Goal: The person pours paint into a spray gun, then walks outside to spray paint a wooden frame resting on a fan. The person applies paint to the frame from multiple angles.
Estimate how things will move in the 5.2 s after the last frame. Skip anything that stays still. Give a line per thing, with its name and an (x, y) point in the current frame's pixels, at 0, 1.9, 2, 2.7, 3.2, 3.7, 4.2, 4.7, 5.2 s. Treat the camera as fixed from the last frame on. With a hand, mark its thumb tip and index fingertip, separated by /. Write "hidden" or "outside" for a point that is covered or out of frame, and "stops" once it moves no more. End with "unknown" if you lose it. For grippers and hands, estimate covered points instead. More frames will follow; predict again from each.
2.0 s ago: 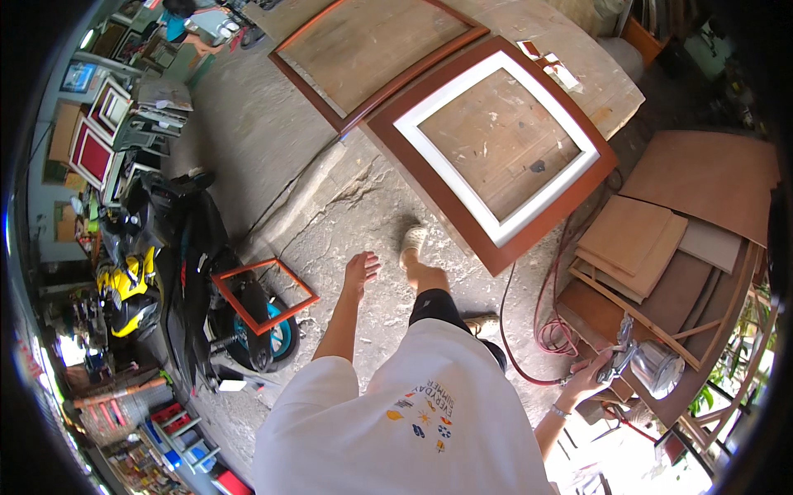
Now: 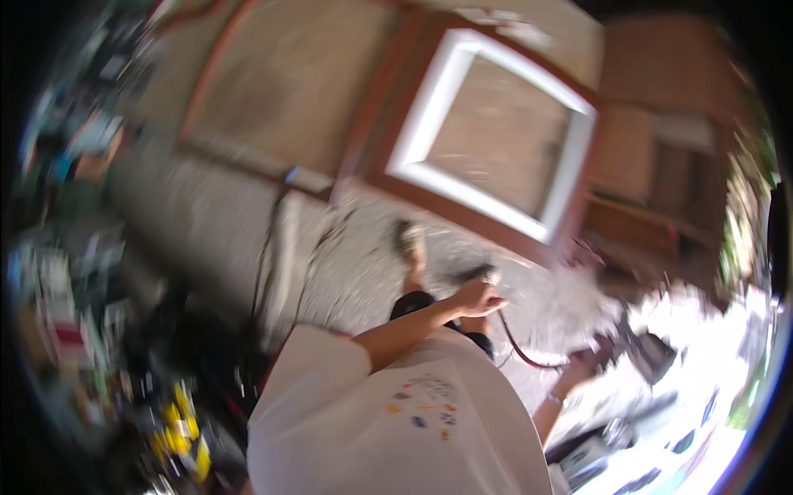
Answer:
metal spray gun with paint cup: (636, 348) (632, 464) (629, 464) outside (632, 492) (639, 487) (650, 464) (667, 444) (672, 450)
dark red air hose: (520, 353) (630, 408) (624, 408) (597, 453) (606, 454) (621, 450) (637, 436) (653, 423) (671, 423)
left hand: (500, 303)/(490, 303) (637, 450)/(644, 445) (633, 450)/(640, 445) (567, 372)/(563, 367) (557, 400)/(548, 398) (599, 398)/(594, 394) (627, 396)/(625, 393) (645, 387)/(644, 384) (672, 395)/(671, 393)
right hand: (592, 349)/(601, 337) (623, 467)/(623, 454) (619, 467)/(619, 454) outside (630, 488)/(628, 487) (638, 482)/(637, 481) (647, 463)/(645, 462) (666, 444)/(664, 442) (671, 446)/(668, 446)

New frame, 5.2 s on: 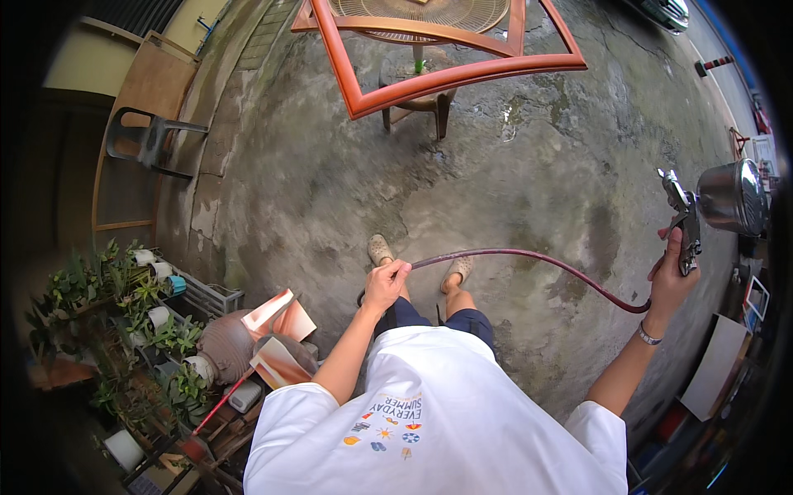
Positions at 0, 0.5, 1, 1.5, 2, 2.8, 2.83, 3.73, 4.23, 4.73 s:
metal spray gun with paint cup: (705, 208) (522, 237) (503, 215) (608, 182) (517, 220) (624, 141) (630, 140) (648, 130) (680, 110) (559, 152)
dark red air hose: (527, 254) (388, 238) (395, 222) (453, 216) (401, 214) (488, 195) (494, 192) (526, 191) (534, 170) (429, 187)
left hand: (409, 265)/(405, 271) (298, 235)/(296, 248) (317, 229)/(316, 244) (344, 223)/(339, 240) (318, 221)/(314, 238) (355, 219)/(348, 238) (359, 218)/(351, 236) (383, 204)/(372, 224) (394, 201)/(384, 221) (328, 191)/(319, 207)
right hand: (677, 226)/(665, 230) (459, 283)/(474, 277) (437, 265)/(458, 258) (560, 210)/(557, 220) (452, 254)/(469, 254) (593, 168)/(588, 178) (601, 163)/(595, 173) (628, 158)/(621, 163) (655, 126)/(649, 140) (497, 191)/(508, 203)

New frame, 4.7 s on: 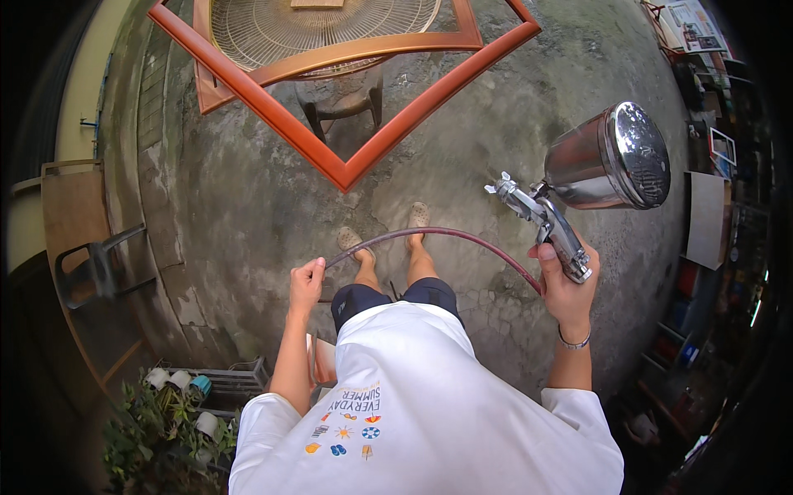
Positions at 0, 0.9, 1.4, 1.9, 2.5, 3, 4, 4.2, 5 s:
metal spray gun with paint cup: (580, 183) (598, 119) (662, 53) (625, 62) (632, 51) (559, 121) (553, 158) (471, 233) (647, 52)
dark red air hose: (440, 230) (467, 208) (528, 158) (521, 177) (519, 177) (442, 225) (416, 243) (370, 260) (522, 152)
left hand: (321, 259)/(320, 277) (335, 254)/(330, 270) (382, 234)/(378, 249) (373, 237)/(370, 256) (378, 239)/(375, 256) (331, 262)/(331, 279) (311, 274)/(311, 288) (297, 272)/(298, 287) (378, 241)/(371, 259)
right hand: (537, 245)/(541, 241) (569, 166)/(566, 172) (642, 65)/(635, 79) (619, 105)/(615, 120) (621, 83)/(618, 100) (533, 198)/(544, 208) (507, 232)/(515, 236) (438, 314)/(456, 307) (627, 67)/(620, 83)

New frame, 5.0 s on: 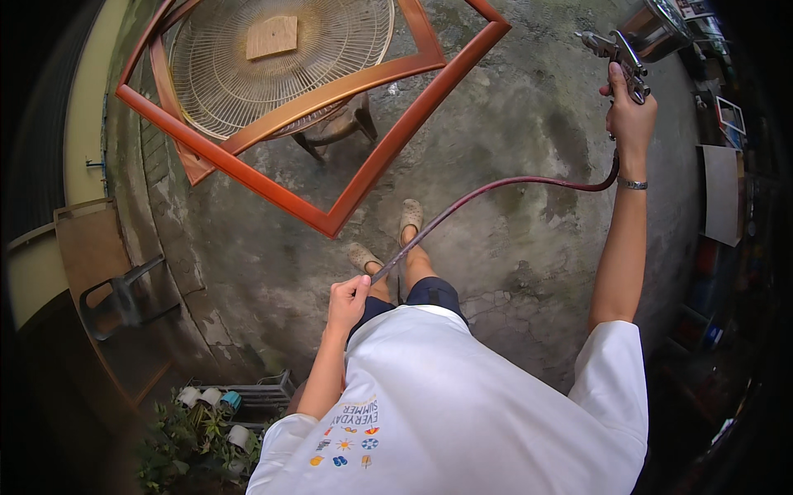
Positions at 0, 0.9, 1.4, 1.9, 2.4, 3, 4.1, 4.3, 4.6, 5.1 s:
metal spray gun with paint cup: (636, 45) (473, 320) (489, 454) hidden outside outside outside outside (143, 35) outside
dark red air hose: (496, 183) (376, 294) (312, 347) (158, 258) (103, 165) (109, 132) (102, 132) (90, 163) (79, 192) (103, 128)
left hand: (368, 276)/(364, 291) (298, 306)/(299, 316) (251, 340)/(245, 331) (167, 327)/(159, 325) (66, 269)/(79, 278) (67, 233)/(73, 251) (51, 226)/(66, 238) (47, 240)/(62, 250) (46, 259)/(62, 266) (61, 244)/(71, 252)
right hand: (613, 67)/(607, 85) (446, 370)/(455, 349) (423, 452)/(433, 391) unknown

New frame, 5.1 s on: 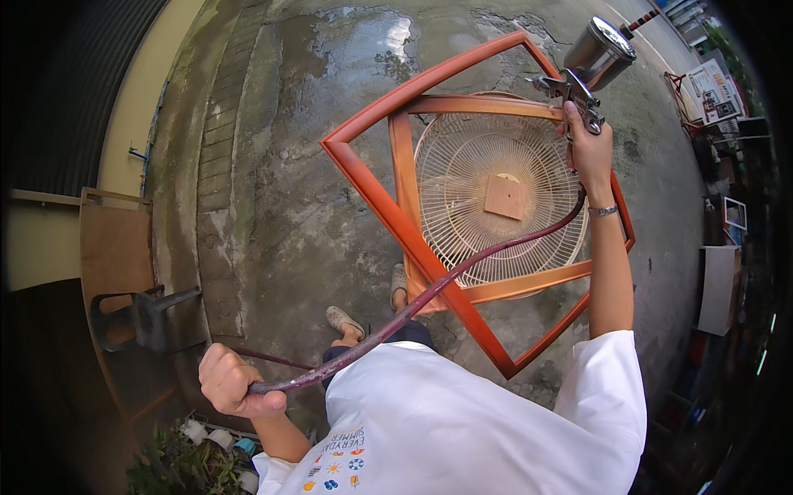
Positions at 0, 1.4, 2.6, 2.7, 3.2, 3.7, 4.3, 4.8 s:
metal spray gun with paint cup: (586, 74) (430, 148) (613, 91) (596, 109) (484, 205) (617, 71) (586, 38) (431, 184)
dark red air hose: (440, 283) (259, 308) (387, 226) (360, 250) (300, 325) (418, 221) (388, 232) (292, 343)
left hand: (294, 401)/(251, 380) (176, 311)/(172, 291) (214, 275)/(201, 266) (192, 277)/(187, 267) (164, 301)/(169, 277) (252, 299)/(221, 281) (221, 274)/(209, 272) (209, 296)/(200, 295)
right hand: (571, 102)/(564, 119) (401, 245)/(422, 237) (596, 111)/(584, 125) (574, 140)/(561, 152) (463, 266)/(465, 264) (598, 85)/(590, 99) (576, 64)/(578, 93) (407, 263)/(420, 267)

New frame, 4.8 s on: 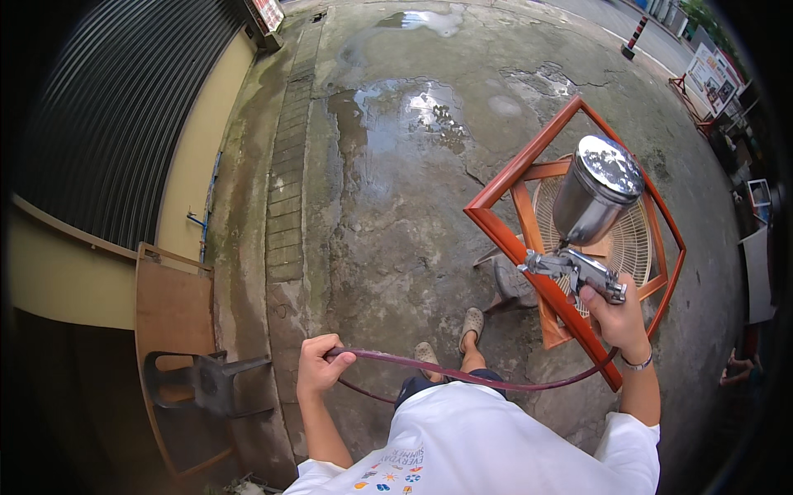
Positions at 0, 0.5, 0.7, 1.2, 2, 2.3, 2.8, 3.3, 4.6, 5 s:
metal spray gun with paint cup: (585, 229) (642, 378) (657, 404) (677, 412) (710, 352) (721, 307) (726, 281) stops
dark red air hose: (477, 380) (510, 420) (571, 431) (647, 437) (670, 377) (673, 347) (676, 342) (681, 341) stops
large red-orange wooden picture frame: (582, 235) (582, 235) (582, 235) (592, 250) (601, 245) (602, 244) (588, 245) (578, 255) (583, 253) (583, 249)
left hand: (358, 356)/(336, 357) (435, 363)/(430, 355) (484, 333)/(485, 328) (518, 318)/(520, 313) (565, 347)/(564, 340) (597, 342)/(592, 336) (635, 316)/(630, 309) (646, 292)/(640, 284) (646, 290)/(638, 282) (650, 285)/(642, 276)
right hand: (581, 286)/(580, 291) (615, 416)/(605, 406) (631, 438)/(620, 429) (658, 439)/(654, 433) (701, 374)/(690, 375) (715, 330)/(707, 325) (723, 304)/(714, 300) stops

